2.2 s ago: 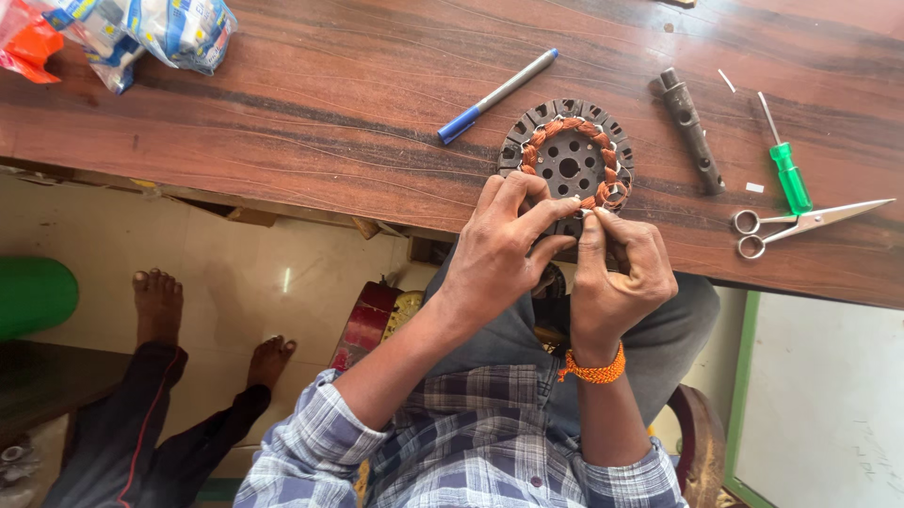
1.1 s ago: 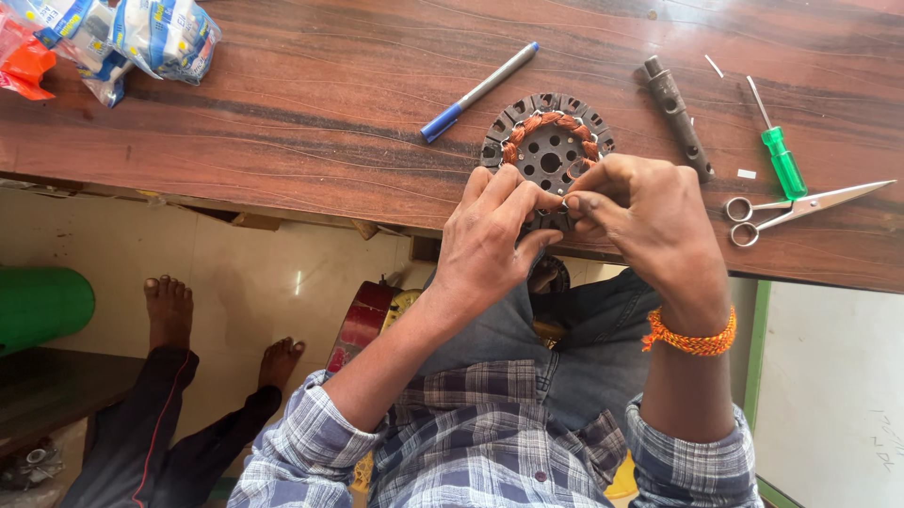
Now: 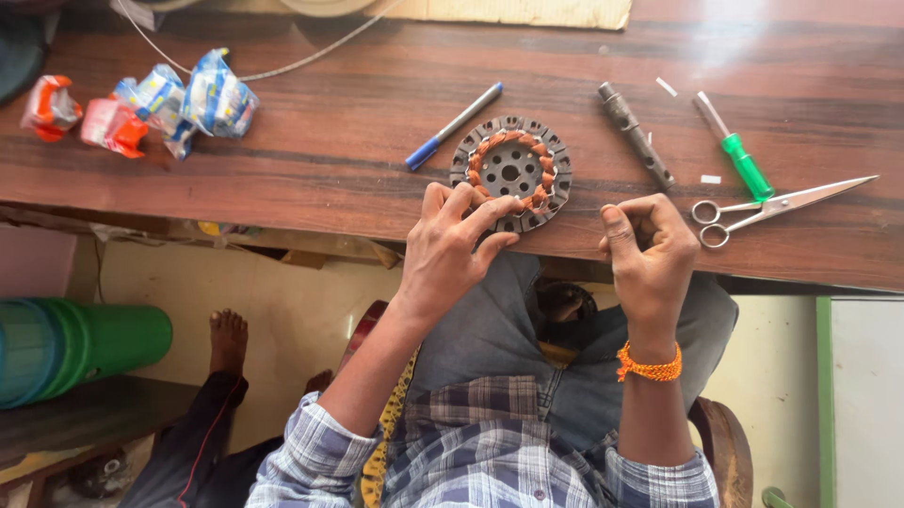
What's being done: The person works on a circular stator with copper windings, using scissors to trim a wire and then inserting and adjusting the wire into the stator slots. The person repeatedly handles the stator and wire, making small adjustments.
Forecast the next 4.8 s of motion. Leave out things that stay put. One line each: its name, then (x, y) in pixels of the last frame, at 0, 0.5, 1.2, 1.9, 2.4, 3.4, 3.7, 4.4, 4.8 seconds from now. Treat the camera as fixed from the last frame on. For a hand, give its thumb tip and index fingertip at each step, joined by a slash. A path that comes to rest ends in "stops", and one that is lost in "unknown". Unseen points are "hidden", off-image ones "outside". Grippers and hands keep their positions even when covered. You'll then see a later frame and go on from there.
circular stator with copper windings: (510, 174) (520, 175) (513, 177) (576, 250) (594, 266) (570, 169) stops
left hand: (514, 238)/(517, 199) (528, 270)/(559, 131) (506, 234)/(546, 112) (569, 341)/(624, 187) (602, 279)/(578, 106) (469, 236)/(464, 204) (508, 188)/(509, 166) (493, 207)/(493, 184) (595, 167)/(600, 153)
right hand: (607, 208)/(615, 220) (590, 208)/(586, 213) (587, 186)/(578, 194) (636, 286)/(556, 240) (696, 335)/(584, 227) (616, 156)/(688, 60) (622, 203)/(658, 141) (659, 223)/(657, 224) (674, 244)/(671, 236)

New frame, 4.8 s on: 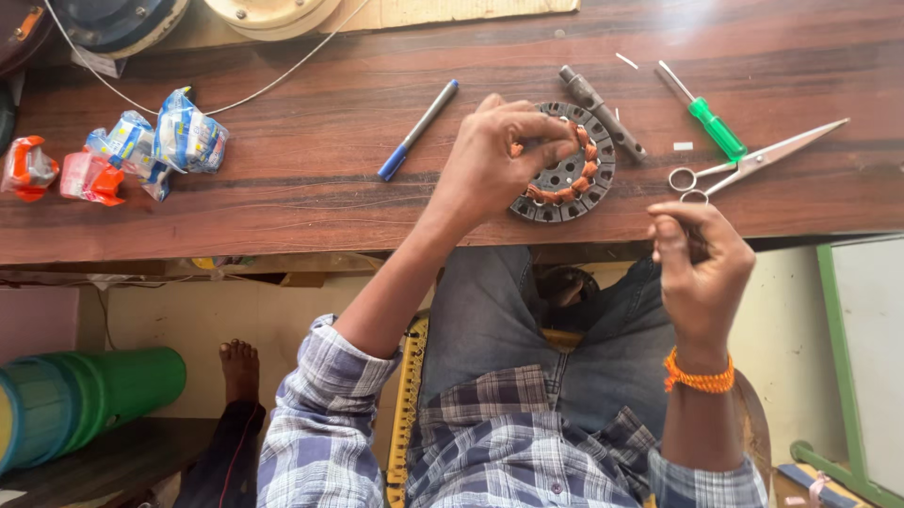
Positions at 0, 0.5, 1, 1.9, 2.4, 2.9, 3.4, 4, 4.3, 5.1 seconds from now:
circular stator with copper windings: (559, 162) (559, 162) (558, 158) (539, 157) stops
steel scissors: (750, 164) (750, 164) (750, 164) (750, 164) (750, 164) (775, 159) (835, 212) (562, 298) (543, 213) (850, 126)
left hand: (568, 150)/(571, 136) (625, 194)/(644, 174) (591, 219)/(569, 145) (567, 189)/(570, 171) (619, 204)/(640, 183) (539, 206)/(552, 192) (560, 178)/(557, 166) (583, 107)/(545, 111) (579, 117)/(536, 128) (409, 118)/(400, 72)
right hand: (658, 215)/(655, 207) (601, 189)/(616, 151) (648, 157)/(647, 157) (617, 148)/(618, 144) (673, 202)/(668, 171) (714, 188)/(742, 183) (814, 229)/(890, 179) (556, 322)/(537, 301) (536, 229)/(510, 199) (818, 127)/(816, 121)

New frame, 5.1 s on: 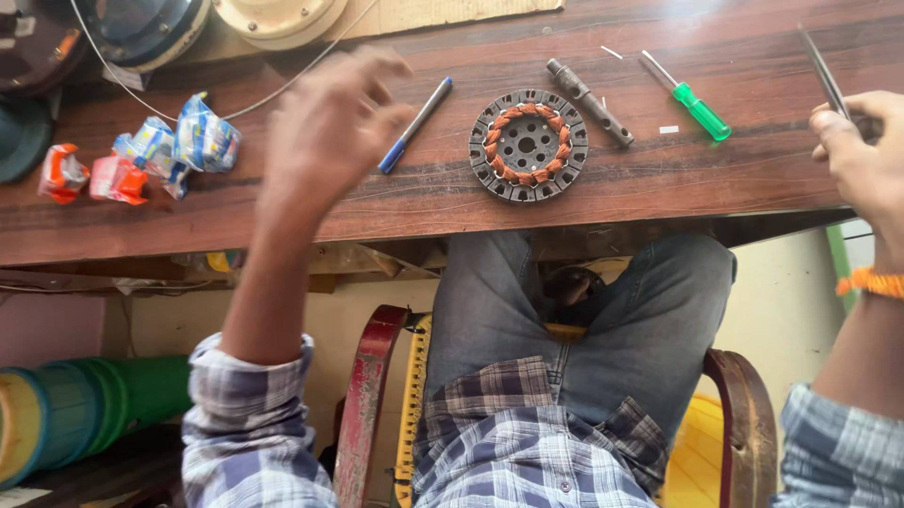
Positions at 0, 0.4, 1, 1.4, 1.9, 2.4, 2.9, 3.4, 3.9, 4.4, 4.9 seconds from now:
steel scissors: (840, 109) (764, 96) (756, 121) (755, 123) (752, 125) (758, 126) (760, 126) (759, 126) (754, 131) stops
left hand: (406, 113)/(396, 71) (530, 122)/(541, 98) (537, 133)/(545, 118) (540, 147)/(545, 141) (536, 164)/(567, 151) (539, 163)/(550, 156) (468, 123)/(457, 105) (502, 139)/(521, 111) (507, 132)/(509, 128) (513, 130)/(525, 121) (515, 148)/(536, 130)
right hand: (808, 111)/(807, 106) (769, 112)/(762, 100) (784, 131)/(772, 124) (787, 131)/(772, 126) (788, 122)/(772, 116) (801, 120)/(784, 114) (793, 106)/(767, 101) (799, 103)/(774, 107) (788, 127)/(768, 122) (782, 127)/(768, 123) (780, 130)/(768, 130)

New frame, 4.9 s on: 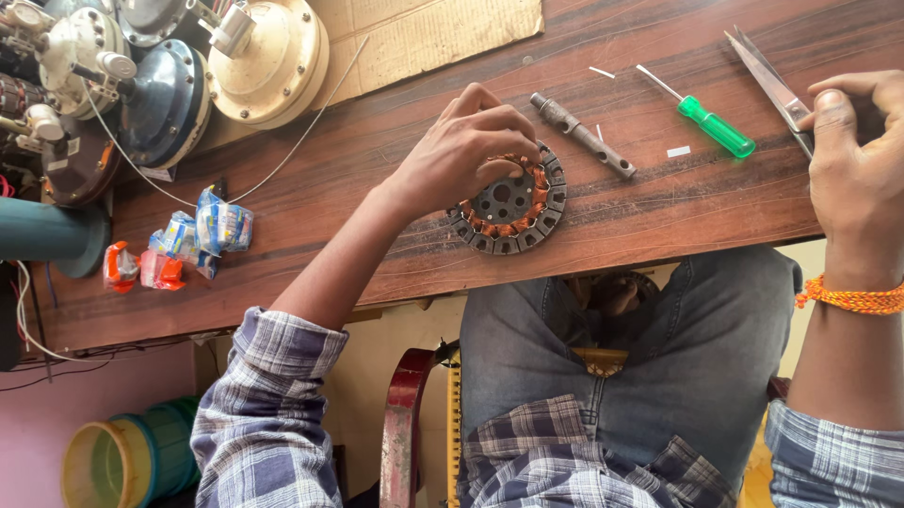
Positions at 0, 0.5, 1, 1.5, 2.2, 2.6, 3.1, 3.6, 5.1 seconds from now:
steel scissors: (795, 111) (797, 113) (795, 112) (788, 111) (792, 109) (799, 106) hidden hidden (770, 107)
left hand: (518, 180)/(537, 160) (528, 182)/(548, 148) (526, 196)/(561, 184) (514, 199)/(541, 199) (437, 181)/(446, 136) (443, 220)/(469, 204) (454, 219)/(466, 213) (450, 204)/(466, 206) (464, 161)/(480, 141)
right hand: (837, 109)/(822, 111) (841, 110)/(822, 112) (836, 110)/(820, 112) (829, 109)/(814, 111) (822, 78)/(800, 84) (809, 77)/(788, 86) unknown

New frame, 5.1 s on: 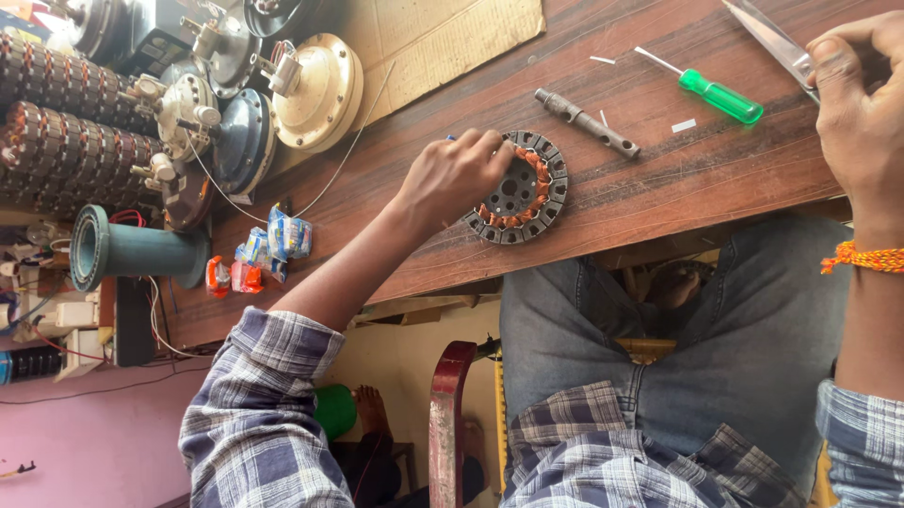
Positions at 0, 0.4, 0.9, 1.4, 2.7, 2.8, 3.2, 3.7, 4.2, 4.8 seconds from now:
left hand: (490, 161)/(503, 141) (498, 166)/(505, 147) (492, 157)/(507, 141) (497, 159)/(510, 138) (528, 151)/(528, 130) (530, 153)/(530, 128) (531, 142)/(537, 129) (437, 211)/(434, 162) (474, 240)/(468, 236) (511, 242)/(503, 197)
right hand: (829, 51)/(815, 53) (825, 55)/(818, 60) (827, 55)/(817, 54) (825, 56)/(818, 57) (856, 18)/(852, 32) (858, 16)/(851, 31) (867, 26)/(857, 33) (882, 24)/(877, 31) outside (606, 205)/(600, 201)

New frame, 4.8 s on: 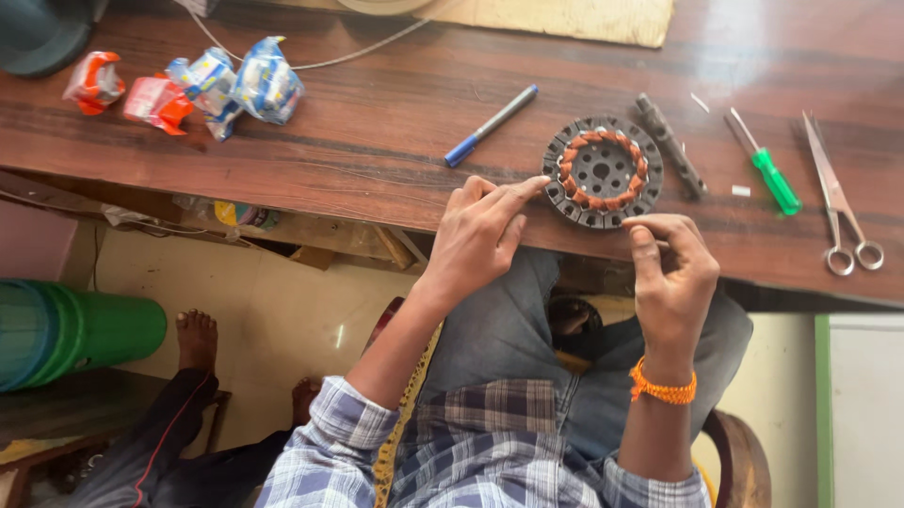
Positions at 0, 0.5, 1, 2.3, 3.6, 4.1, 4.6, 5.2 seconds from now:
circular stator with copper windings: (602, 171) (602, 171) (602, 171) (600, 171) (612, 196) (604, 194) stops
left hand: (519, 222)/(544, 174) (547, 216)/(549, 207) (458, 174)/(454, 169) (533, 288)/(537, 280) (599, 215)/(608, 195) (481, 316)/(482, 299) (523, 356)/(530, 346) (562, 268)/(567, 251)
right hand: (636, 227)/(630, 221) (631, 237)/(630, 232) (608, 237)/(608, 229) (566, 239)/(675, 140) (611, 248)/(651, 144) unknown

